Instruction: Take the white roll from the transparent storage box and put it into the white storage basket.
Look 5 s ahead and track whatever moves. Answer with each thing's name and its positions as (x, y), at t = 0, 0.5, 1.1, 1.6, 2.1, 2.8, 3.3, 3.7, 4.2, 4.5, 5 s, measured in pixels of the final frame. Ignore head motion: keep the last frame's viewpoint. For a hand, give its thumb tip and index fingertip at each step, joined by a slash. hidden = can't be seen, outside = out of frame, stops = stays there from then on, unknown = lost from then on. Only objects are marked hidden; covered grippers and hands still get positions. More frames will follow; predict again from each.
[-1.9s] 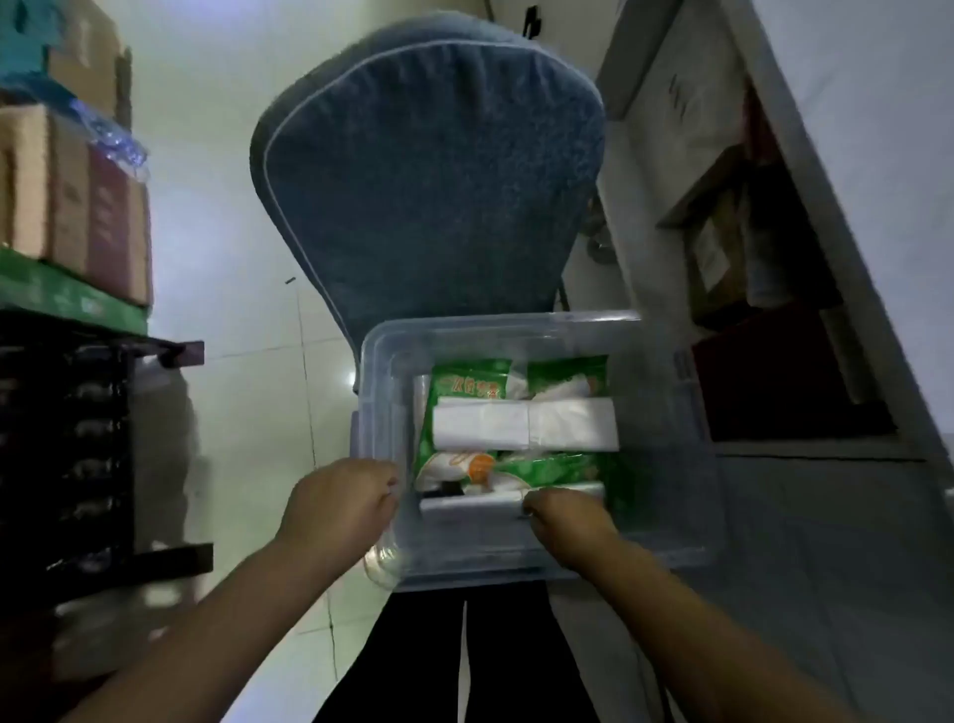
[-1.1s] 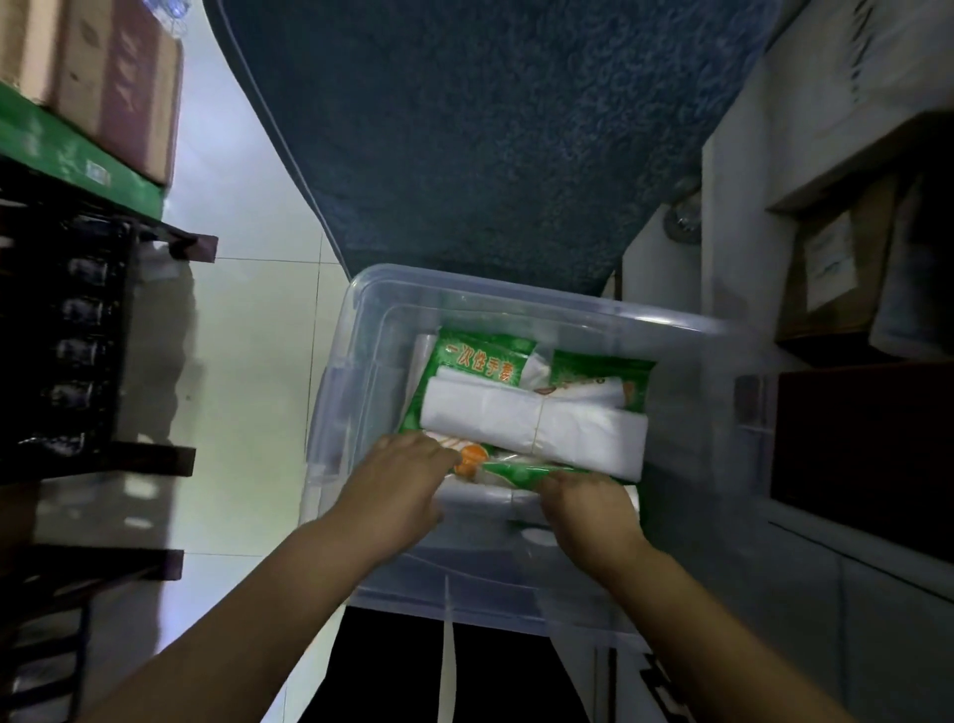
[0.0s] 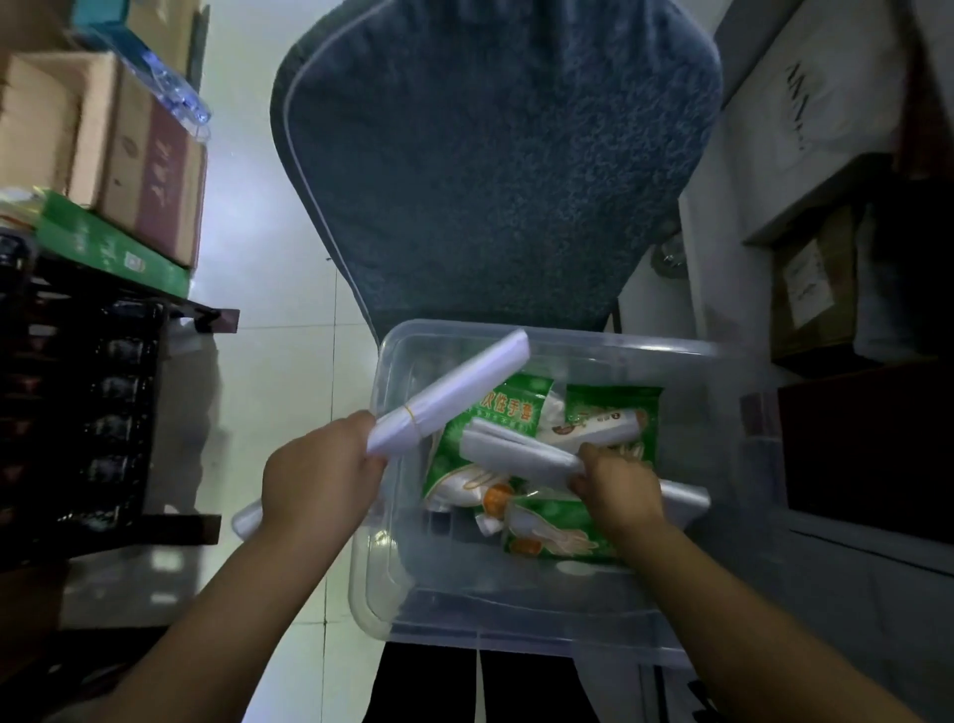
narrow banded bundle of white bags: (391, 432) (583, 421) hidden outside hidden hidden hidden hidden hidden hidden hidden
wide banded bundle of white bags: (574, 470) outside hidden hidden hidden hidden hidden hidden hidden hidden hidden
left hand: (380, 436)/(369, 439) (532, 429)/(509, 454) unknown
right hand: (572, 471)/(584, 456) outside unknown

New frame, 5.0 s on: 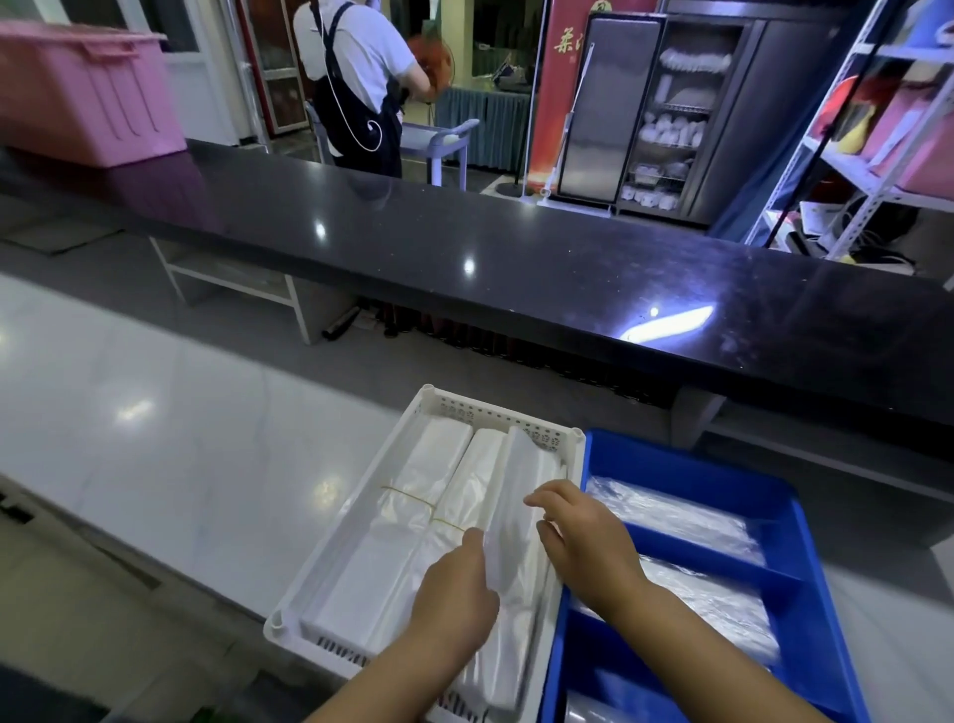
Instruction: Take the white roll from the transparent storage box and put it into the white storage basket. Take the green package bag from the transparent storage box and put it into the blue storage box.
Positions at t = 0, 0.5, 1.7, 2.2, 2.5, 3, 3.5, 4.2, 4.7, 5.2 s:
loose folded white plastic bags: (510, 559) (421, 520) stops
left hand: (480, 577)/(489, 536) (391, 542)/(391, 510) (228, 670)/(241, 651) outside outside outside outside outside outside outside
right hand: (545, 520)/(525, 500) (499, 510)/(481, 494) (341, 518)/(330, 497) outside outside outside outside outside outside outside

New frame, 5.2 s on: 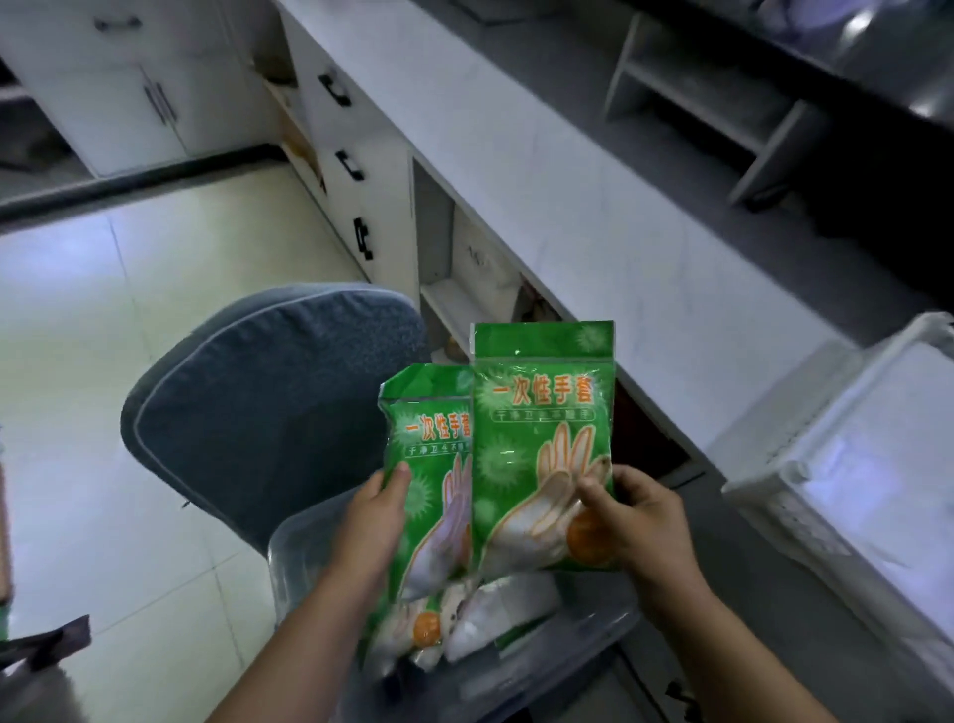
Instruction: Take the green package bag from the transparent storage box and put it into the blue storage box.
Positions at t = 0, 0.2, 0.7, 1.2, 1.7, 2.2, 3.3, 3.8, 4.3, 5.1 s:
green disposable glove pack: (429, 484) (447, 440) hidden hidden hidden hidden hidden hidden hidden hidden
green disposable glove pack: (543, 447) (542, 442) (678, 484) outside outside outside outside outside outside outside
left hand: (406, 460)/(425, 476) (444, 431)/(477, 441) (675, 443)/(681, 455) outside outside outside outside outside outside outside
right hand: (576, 482)/(574, 485) (584, 478)/(577, 483) (713, 526)/(742, 479) outside outside outside outside outside outside outside

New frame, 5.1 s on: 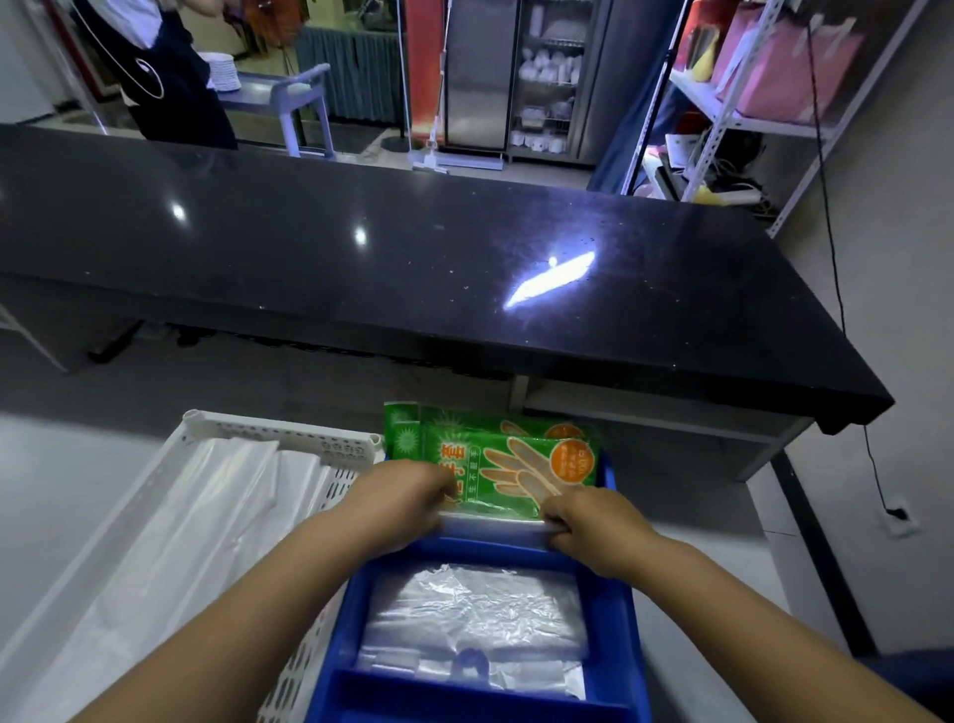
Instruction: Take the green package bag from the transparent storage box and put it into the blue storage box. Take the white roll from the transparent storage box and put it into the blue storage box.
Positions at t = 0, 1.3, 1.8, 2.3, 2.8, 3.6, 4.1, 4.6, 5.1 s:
green disposable glove pack: (492, 465) (508, 476) (491, 463) stops
bundle of clear plastic bags: (492, 529) (494, 535) (494, 535) (494, 535) (479, 536) (522, 538) (479, 544) stops
left hand: (442, 510)/(458, 485) (441, 448)/(453, 409) (389, 544)/(400, 540) outside/(250, 706) (388, 682)/(405, 644) (499, 550)/(506, 528) (334, 631)/(338, 612) unknown
right hand: (546, 537)/(562, 542) (595, 480)/(591, 480) (586, 522)/(585, 524) (569, 517)/(562, 499) (555, 563)/(538, 554) (569, 527)/(557, 519) (552, 544)/(525, 524) outside outside

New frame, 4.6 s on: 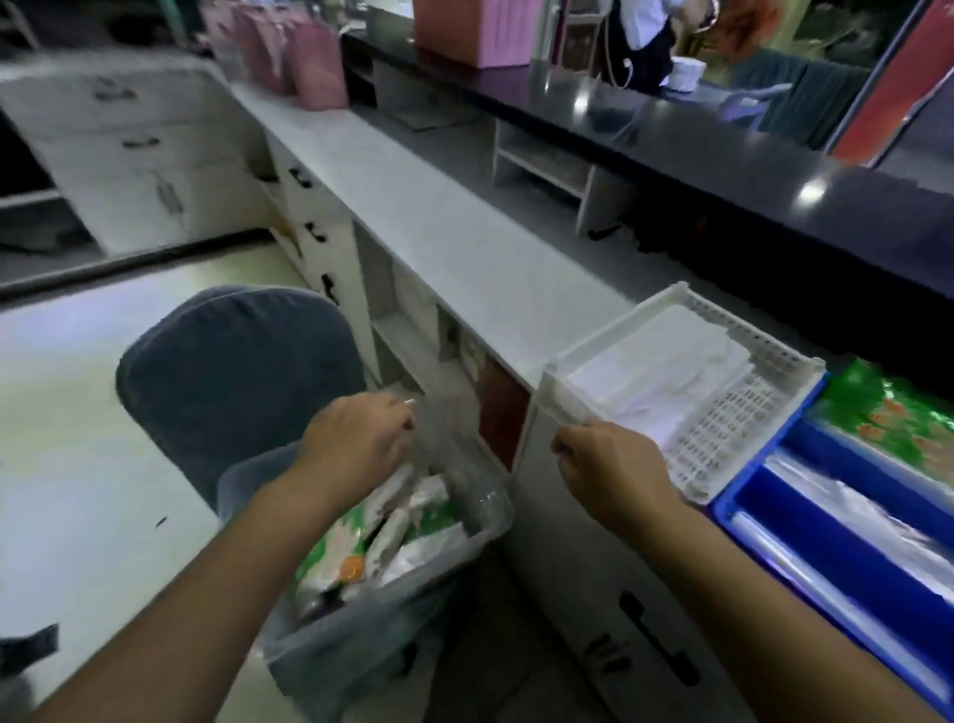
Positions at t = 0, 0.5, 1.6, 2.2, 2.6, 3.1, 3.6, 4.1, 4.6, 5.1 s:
green disposable glove pack: (331, 555) (331, 555) (331, 555) (337, 507) (370, 559) stops
white roll with brown label: hidden (314, 519) (367, 533) (327, 495) (274, 514) (277, 493) (247, 471) (379, 421) (629, 422) (739, 434)
white roll with brown label: hidden (384, 493) (384, 493) (384, 493) (390, 491) (399, 488) (368, 448) (492, 419) (916, 545) outside
left hand: (396, 446)/(395, 440) (216, 540)/(229, 530) (282, 534)/(288, 528) (316, 551)/(311, 516) (273, 559)/(249, 537) (279, 519)/(252, 504) (251, 495)/(228, 473) (385, 456)/(374, 426) (615, 465)/(609, 422) (739, 469)/(717, 428)
right hand: (563, 447)/(557, 452) (405, 498)/(417, 510) (398, 536)/(398, 522) (342, 496)/(343, 498) (392, 482)/(379, 472) (422, 496)/(419, 479) (394, 487)/(412, 460) (524, 485)/(557, 447) (894, 637)/(936, 596) (895, 598)/(892, 560)

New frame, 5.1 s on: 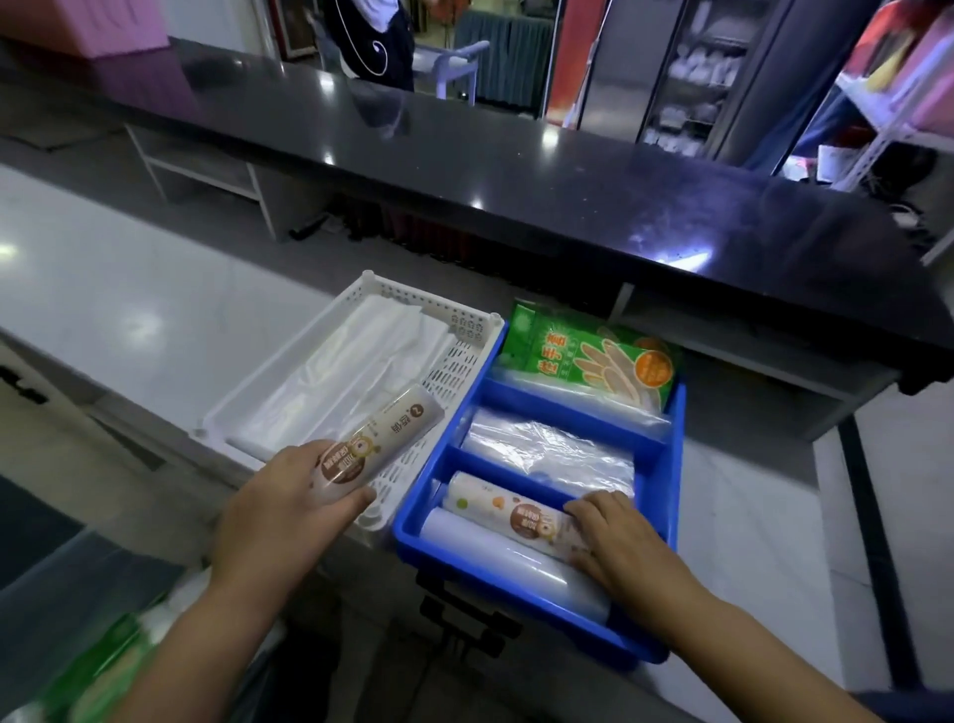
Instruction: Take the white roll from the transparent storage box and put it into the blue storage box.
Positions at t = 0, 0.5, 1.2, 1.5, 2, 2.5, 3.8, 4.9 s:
white roll with brown label: (365, 450) (349, 428) (477, 447) (530, 529) (531, 565) (473, 546) hidden hidden
white roll with brown label: (522, 517) (497, 515) (497, 515) (497, 515) (497, 515) hidden hidden hidden
plain cling film roll: (514, 565) (486, 554) (597, 522) (731, 500) (675, 504) (525, 522) (310, 532) hidden
left hand: (375, 489)/(350, 449) (357, 467)/(335, 426) (444, 475)/(451, 434) (499, 535)/(521, 491) (509, 570)/(517, 527) (410, 416)/(418, 414) outside outside
right hand: (554, 541)/(552, 500) (427, 517)/(417, 493) (557, 511)/(585, 480) (724, 461)/(771, 428) (644, 468)/(696, 431) (476, 530)/(504, 487) outside/(38, 596) (162, 642)/(170, 640)

